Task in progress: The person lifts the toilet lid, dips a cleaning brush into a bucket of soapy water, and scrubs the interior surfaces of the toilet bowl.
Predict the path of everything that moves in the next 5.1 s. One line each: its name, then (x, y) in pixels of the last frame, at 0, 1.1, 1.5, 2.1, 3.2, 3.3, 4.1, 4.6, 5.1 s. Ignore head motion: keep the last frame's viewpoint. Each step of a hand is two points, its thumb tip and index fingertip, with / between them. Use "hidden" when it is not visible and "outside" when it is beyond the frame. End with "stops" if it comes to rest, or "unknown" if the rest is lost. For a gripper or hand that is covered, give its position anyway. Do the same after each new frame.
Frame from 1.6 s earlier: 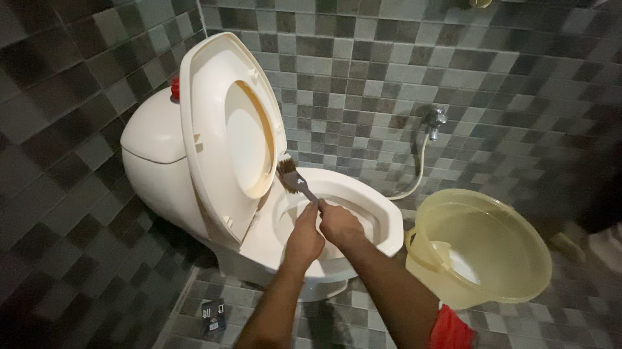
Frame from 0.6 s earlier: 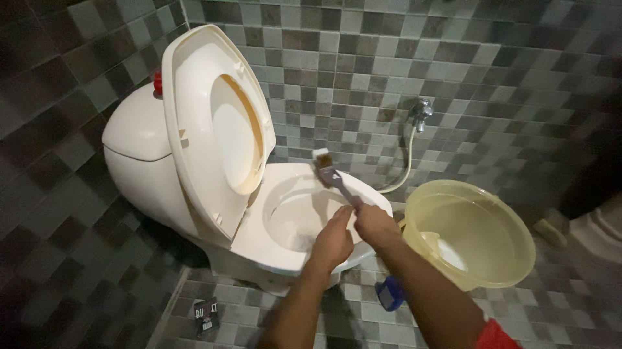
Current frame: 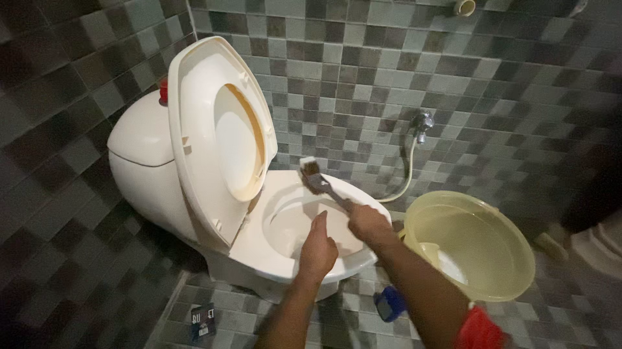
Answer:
gray long-handled toilet brush: (360, 214) (423, 227) (469, 261) (450, 208) (411, 210) (395, 217) (389, 199) (371, 197) (373, 216)
left hand: (326, 240)/(323, 213) (361, 257)/(363, 233) (378, 257)/(380, 234) (373, 269)/(378, 245) (346, 251)/(343, 235) (335, 249)/(332, 234) (324, 253)/(317, 234) (321, 255)/(315, 239) (331, 253)/(327, 230)
right hand: (354, 218)/(346, 206) (409, 225)/(399, 211) (454, 263)/(439, 241) (420, 217)/(408, 212) (381, 226)/(373, 229) (361, 233)/(350, 233) (356, 197)/(354, 195) (335, 214)/(322, 208) (358, 242)/(352, 228)

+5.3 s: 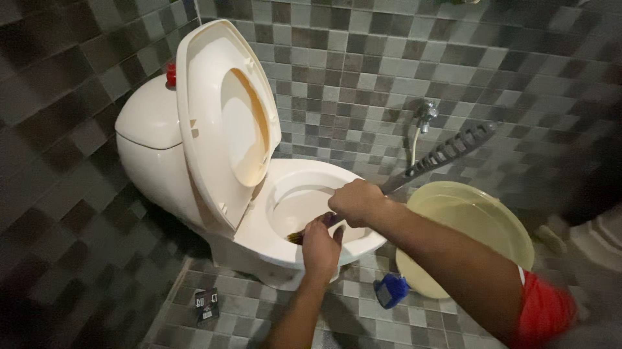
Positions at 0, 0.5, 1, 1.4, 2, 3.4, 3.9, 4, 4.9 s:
gray long-handled toilet brush: (369, 198) (341, 180) (338, 182) (365, 172) (317, 181) (336, 189) (344, 188) (341, 189) (345, 179)
left hand: (340, 230)/(333, 217) (327, 217)/(326, 215) (314, 225)/(302, 204) (310, 225)/(301, 206) (308, 213)/(301, 188) (338, 196)/(342, 176) (342, 193)/(344, 168) (342, 195)/(345, 169) (333, 188)/(333, 156)
right hand: (351, 216)/(349, 211) (340, 208)/(348, 190) (321, 189)/(318, 191) (354, 174)/(352, 176) (304, 187)/(301, 184) (323, 196)/(318, 190) (341, 197)/(343, 193) (334, 198)/(336, 193) (340, 190)/(344, 188)

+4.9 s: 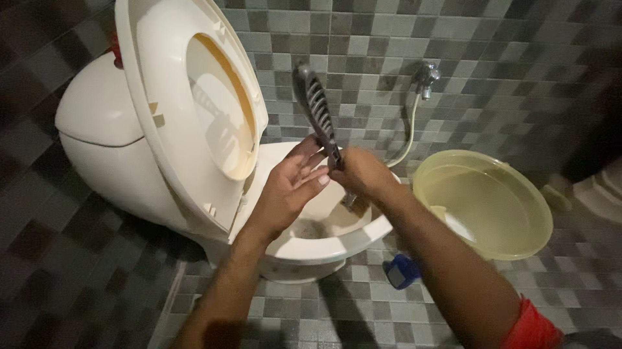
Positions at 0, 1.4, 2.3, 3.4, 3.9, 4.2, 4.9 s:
gray long-handled toilet brush: (336, 163) (343, 156) (298, 166) (319, 181) (318, 180) (327, 179) (337, 164)
left hand: (324, 179)/(320, 139) (328, 185)/(322, 134) (310, 162)/(306, 148) (324, 181)/(325, 156) (322, 182)/(319, 155) (328, 184)/(325, 154) (330, 176)/(319, 121)
right hand: (332, 176)/(337, 173) (326, 152)/(320, 158) (286, 183)/(284, 182) (314, 198)/(309, 186) (313, 195)/(306, 183) (323, 193)/(322, 181) (334, 175)/(341, 166)

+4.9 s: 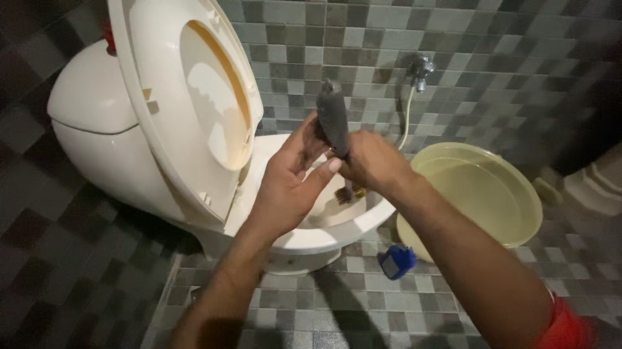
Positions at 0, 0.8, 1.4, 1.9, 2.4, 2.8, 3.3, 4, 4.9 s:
gray long-handled toilet brush: (341, 155) (328, 183) (319, 176) (309, 168) (314, 173) (316, 180) (314, 175) (311, 167) (344, 174)
left hand: (336, 164)/(325, 111) (345, 185)/(352, 148) (330, 177)/(325, 146) (325, 164)/(321, 127) (326, 178)/(330, 143) (311, 184)/(325, 155) (324, 174)/(323, 140) (329, 164)/(314, 128) (356, 179)/(349, 164)
right hand: (336, 167)/(343, 159) (322, 182)/(322, 178) (309, 190)/(304, 179) (294, 187)/(291, 177) (299, 188)/(293, 178) (298, 186)/(295, 177) (299, 187)/(292, 183) (291, 195)/(294, 191) (334, 189)/(338, 164)

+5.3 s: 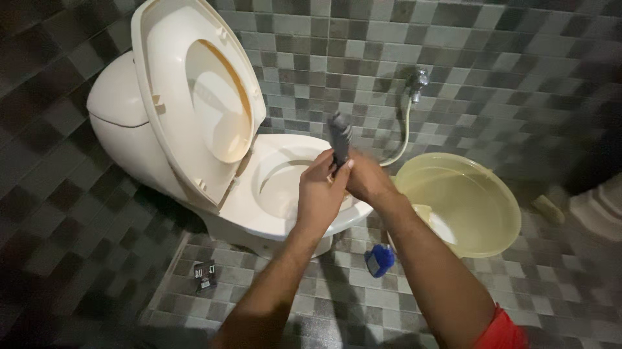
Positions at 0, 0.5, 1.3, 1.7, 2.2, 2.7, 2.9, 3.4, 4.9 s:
gray long-handled toilet brush: (341, 165) (336, 154) (331, 182) (328, 186) (341, 197) (326, 202) (326, 200) (322, 186) (312, 141)
left hand: (350, 163)/(344, 151) (347, 161)/(331, 153) (344, 186)/(329, 173) (345, 188)/(334, 179) (349, 208)/(343, 196) (346, 204)/(330, 191) (345, 202)/(328, 189) (337, 189)/(325, 179) (314, 139)/(311, 130)
right hand: (334, 176)/(338, 166) (320, 176)/(332, 171) (323, 198)/(326, 176) (318, 193)/(323, 178) (322, 201)/(325, 190) (321, 203)/(323, 197) (317, 206)/(317, 197) (318, 203)/(316, 198) (310, 154)/(307, 150)

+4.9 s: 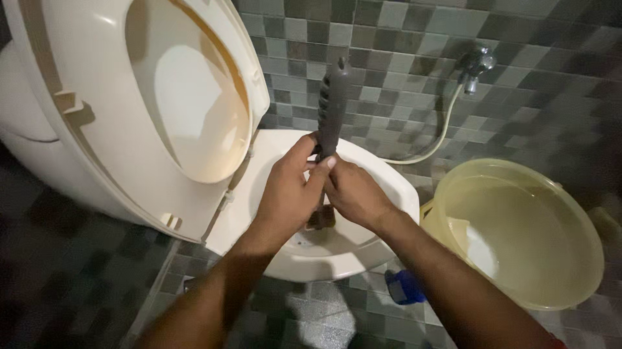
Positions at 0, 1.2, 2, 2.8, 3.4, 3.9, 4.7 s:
gray long-handled toilet brush: (326, 157) (360, 167) (367, 161) (349, 161) (346, 153) (348, 161) (338, 164)
left hand: (331, 160)/(326, 144) (371, 188)/(362, 126) (362, 198)/(358, 134) (366, 166)/(354, 129) (355, 151)/(349, 126) (359, 160)/(347, 149) (346, 162)/(340, 159)
right hand: (322, 172)/(318, 165) (351, 174)/(357, 163) (359, 171)/(368, 159) (345, 187)/(348, 175) (340, 184)/(346, 168) (342, 194)/(348, 176) (327, 197)/(338, 183)

